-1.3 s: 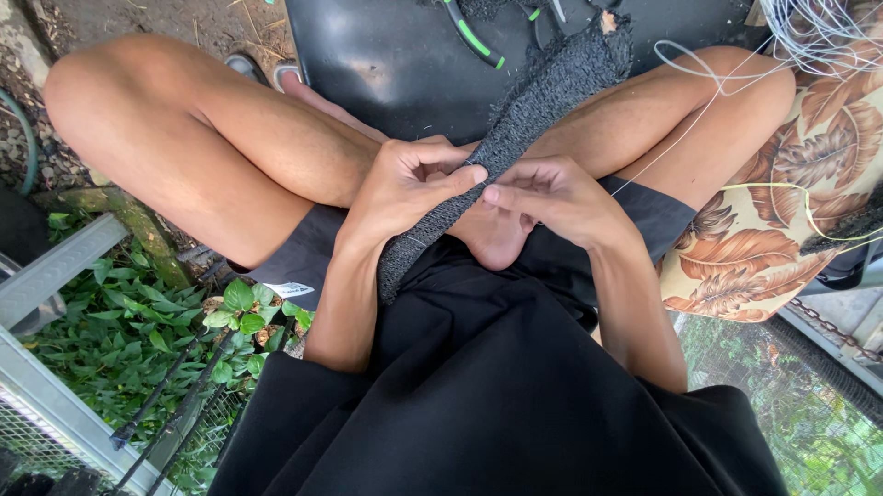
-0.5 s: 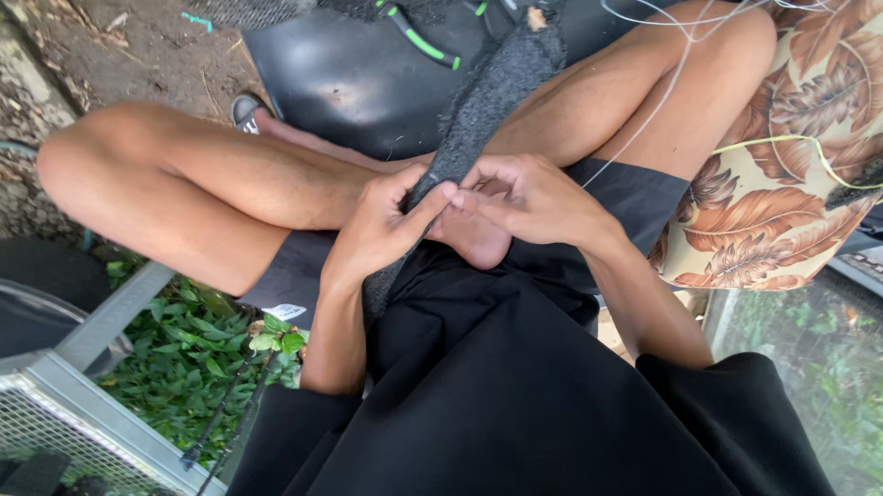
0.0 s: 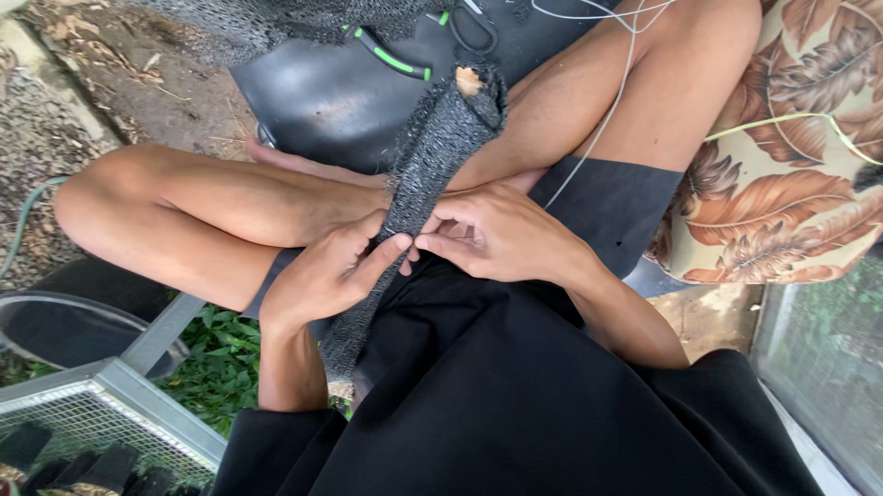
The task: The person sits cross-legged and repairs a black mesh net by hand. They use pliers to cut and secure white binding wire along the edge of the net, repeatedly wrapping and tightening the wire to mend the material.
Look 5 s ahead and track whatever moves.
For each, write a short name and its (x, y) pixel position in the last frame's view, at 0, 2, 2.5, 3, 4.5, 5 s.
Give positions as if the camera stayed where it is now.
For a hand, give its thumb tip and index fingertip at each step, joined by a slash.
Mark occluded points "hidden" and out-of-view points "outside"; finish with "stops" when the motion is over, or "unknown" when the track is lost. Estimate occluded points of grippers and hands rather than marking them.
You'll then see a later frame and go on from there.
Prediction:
stick wrapped in black mesh: (410, 214) (245, 226) (254, 211) (283, 227) (240, 225) (282, 245)
green and black cutting pliers: (403, 34) hidden (445, 189) (378, 286) (430, 253) (393, 266)
thin white binding wire: (600, 131) (447, 151) (480, 149) (524, 157) (581, 164) hidden
left hand: (403, 238)/(411, 234) (255, 241)/(276, 244) (260, 224)/(282, 226) (299, 240)/(307, 253) (261, 242)/(276, 246) (292, 256)/(305, 264)

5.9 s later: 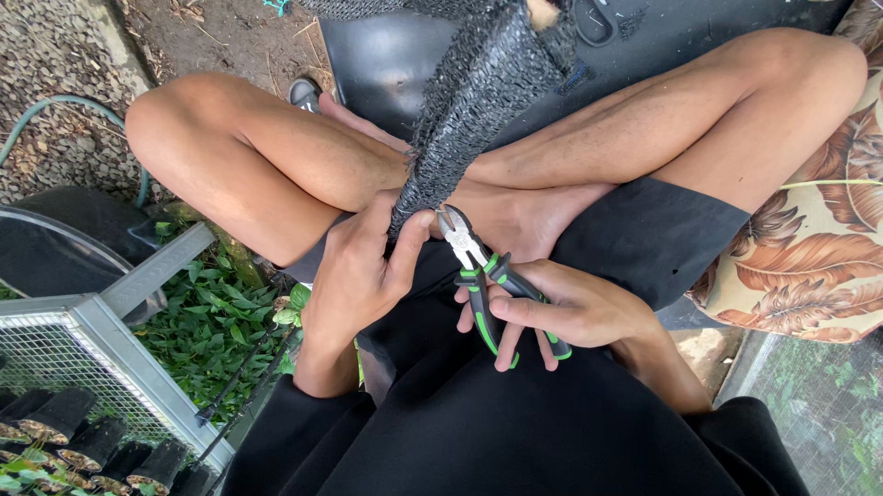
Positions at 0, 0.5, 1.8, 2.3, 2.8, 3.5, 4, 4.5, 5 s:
stick wrapped in black mesh: (418, 197) (422, 196) (483, 223) (490, 189) (490, 190) (495, 186) (496, 186) (502, 199) (511, 208)
green and black cutting pliers: (488, 282) (500, 264) (550, 313) (559, 261) (549, 265) (560, 252) (553, 270) (563, 277) (565, 279)
left hand: (423, 215)/(418, 206) (429, 215)/(423, 214) (476, 242)/(468, 260) (486, 205)/(484, 226) (484, 210)/(477, 235) (491, 205)/(487, 223) (490, 206)/(478, 223) (494, 215)/(489, 237) (502, 222)/(492, 242)
right hand: (492, 300)/(462, 294) (496, 298)/(491, 286) (556, 359)/(523, 333) (555, 294)/(569, 244) (543, 304)/(545, 278) (548, 276)/(583, 239) (563, 278)/(530, 285) (550, 318)/(549, 286) (581, 290)/(566, 292)

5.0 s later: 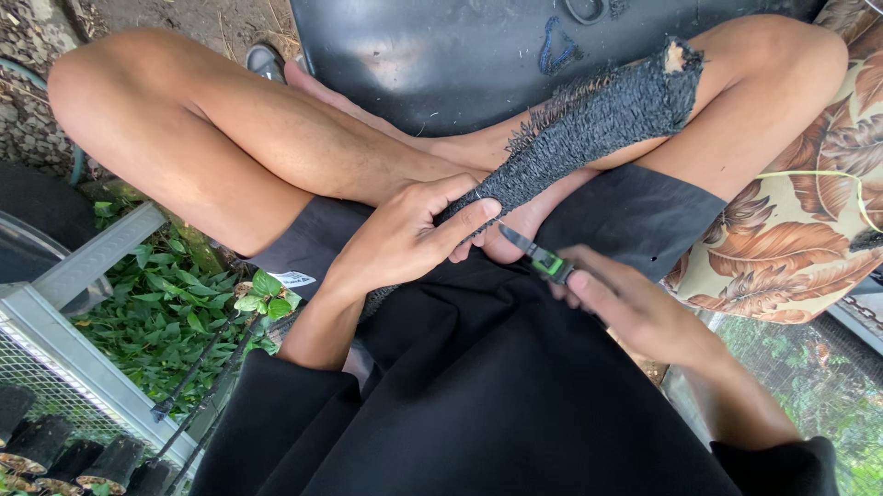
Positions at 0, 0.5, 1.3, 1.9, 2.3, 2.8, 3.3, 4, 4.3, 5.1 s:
stick wrapped in black mesh: (502, 190) (503, 185) (507, 177) (504, 176) (517, 188) (519, 178) (515, 182) (451, 141) (488, 167) (524, 198)
green and black cutting pliers: (552, 265) (561, 275) (561, 260) (562, 251) (572, 278) (579, 247) (580, 250) (589, 231) (532, 261) (528, 290)
left hand: (494, 206)/(481, 227) (496, 203)/(489, 222) (493, 192)/(483, 227) (491, 190)/(480, 227) (504, 204)/(497, 232) (502, 194)/(496, 221) (501, 199)/(500, 223) (447, 162)/(454, 192) (473, 180)/(484, 201) (501, 205)/(521, 241)
right hand: (569, 275)/(552, 277) (555, 321)/(547, 288) (545, 301)/(569, 262) (569, 276)/(570, 250) (563, 326)/(570, 294) (573, 268)/(583, 235) (574, 270)/(610, 232) (569, 258)/(558, 252) (536, 305)/(507, 263) (525, 326)/(484, 296)

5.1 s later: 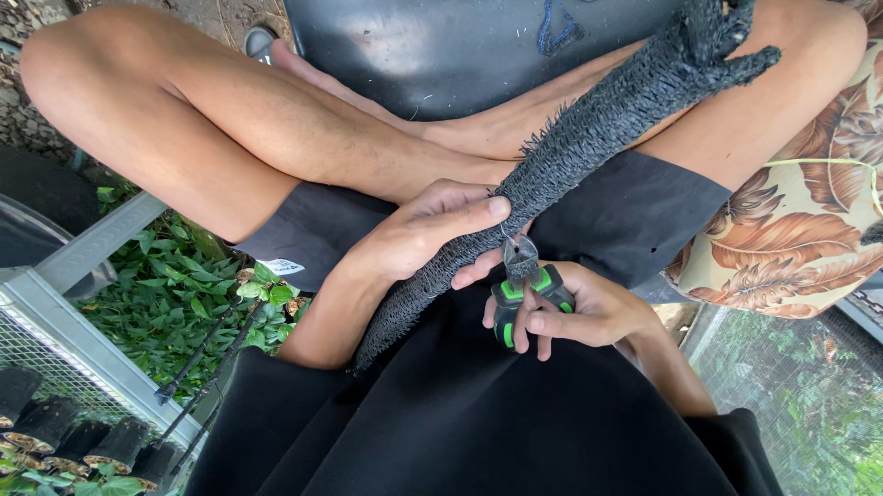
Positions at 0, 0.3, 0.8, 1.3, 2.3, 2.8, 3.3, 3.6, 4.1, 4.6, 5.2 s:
stick wrapped in black mesh: (524, 193) (533, 197) (535, 214) (517, 223) (436, 158) (471, 165) (461, 156) (466, 156) (509, 207) (514, 221) (482, 182)
green and black cutting pliers: (527, 287) (531, 283) (526, 304) (523, 328) (553, 208) (524, 206) (526, 211) (543, 254) (531, 253) (524, 285) (537, 237)
left hand: (500, 200)/(520, 238) (506, 205)/(522, 243) (508, 224)/(525, 257) (496, 230)/(509, 261) (419, 163)/(443, 191) (452, 170)/(500, 173) (448, 161)/(482, 178) (453, 162)/(482, 178) (490, 217)/(516, 230) (492, 233)/(520, 240) (465, 195)/(492, 191)
right hand: (524, 324)/(482, 293) (521, 313)/(481, 275) (529, 348)/(458, 289) (501, 373)/(518, 382) (517, 235)/(501, 197) (505, 240)/(489, 175) (499, 233)/(488, 218) (493, 277)/(502, 263) (501, 271)/(514, 237) (525, 271)/(513, 281) (528, 212)/(515, 232)

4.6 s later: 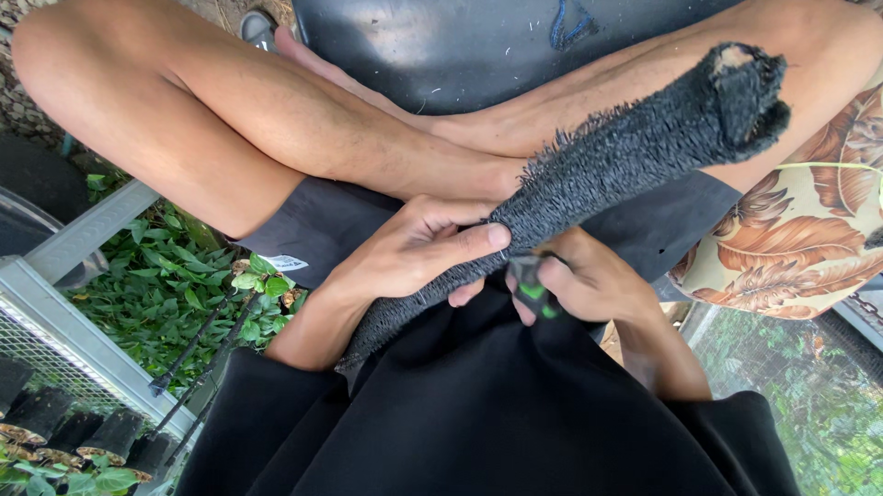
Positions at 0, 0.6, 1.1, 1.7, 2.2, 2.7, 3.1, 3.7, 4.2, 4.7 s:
stick wrapped in black mesh: (524, 223) (492, 182) (457, 166) (500, 235) (527, 255) (511, 258) (512, 259) (525, 257) (636, 228) (528, 248)
green and black cutting pliers: (533, 289) (546, 240) outside hidden hidden hidden hidden hidden hidden hidden
left hand: (502, 235)/(529, 243) (474, 195)/(501, 191) (464, 186)/(469, 138) (573, 158)/(573, 203) (626, 181)/(641, 192) (636, 195)/(641, 202) (639, 197)/(630, 210) (648, 189)/(642, 198) (651, 216)/(648, 215) (638, 172)/(637, 179)
right hand: (533, 274)/(519, 283) (537, 213)/(521, 233) (548, 115)/(527, 87) (617, 210)/(652, 200) (647, 228)/(642, 190) (637, 247)/(636, 211) (622, 253)/(628, 214) (634, 236)/(643, 204) (661, 217)/(662, 173) (669, 195)/(673, 187)

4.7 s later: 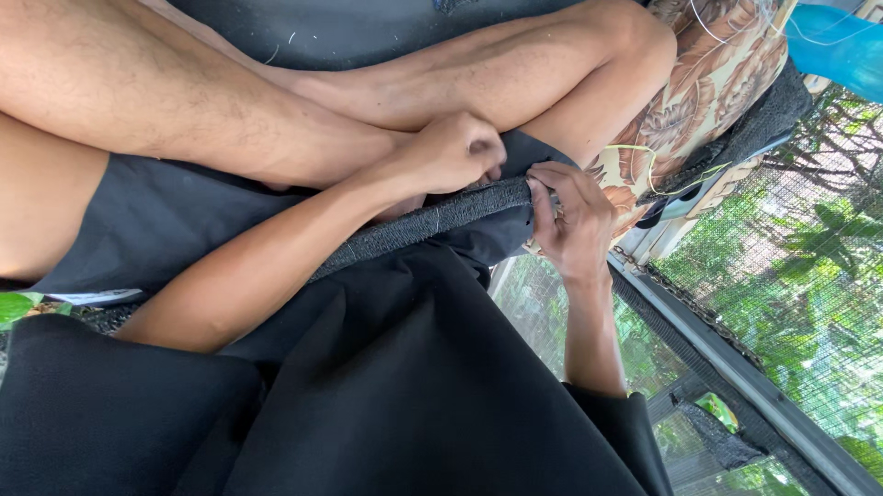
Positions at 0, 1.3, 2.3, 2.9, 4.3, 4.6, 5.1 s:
stick wrapped in black mesh: (400, 231) (393, 259) (388, 260) (382, 264) (396, 248) (395, 251) (265, 203)
left hand: (506, 156)/(502, 164) (537, 220)/(518, 231) (533, 222)/(515, 232) (530, 217)/(512, 226) (513, 207)/(498, 230) (511, 209)/(494, 231) (302, 60)/(344, 64)
right hand: (534, 181)/(538, 174) (551, 233)/(578, 213) (556, 236)/(577, 222) (549, 222)/(560, 227) (537, 200)/(545, 206) (543, 195)/(552, 200) unknown

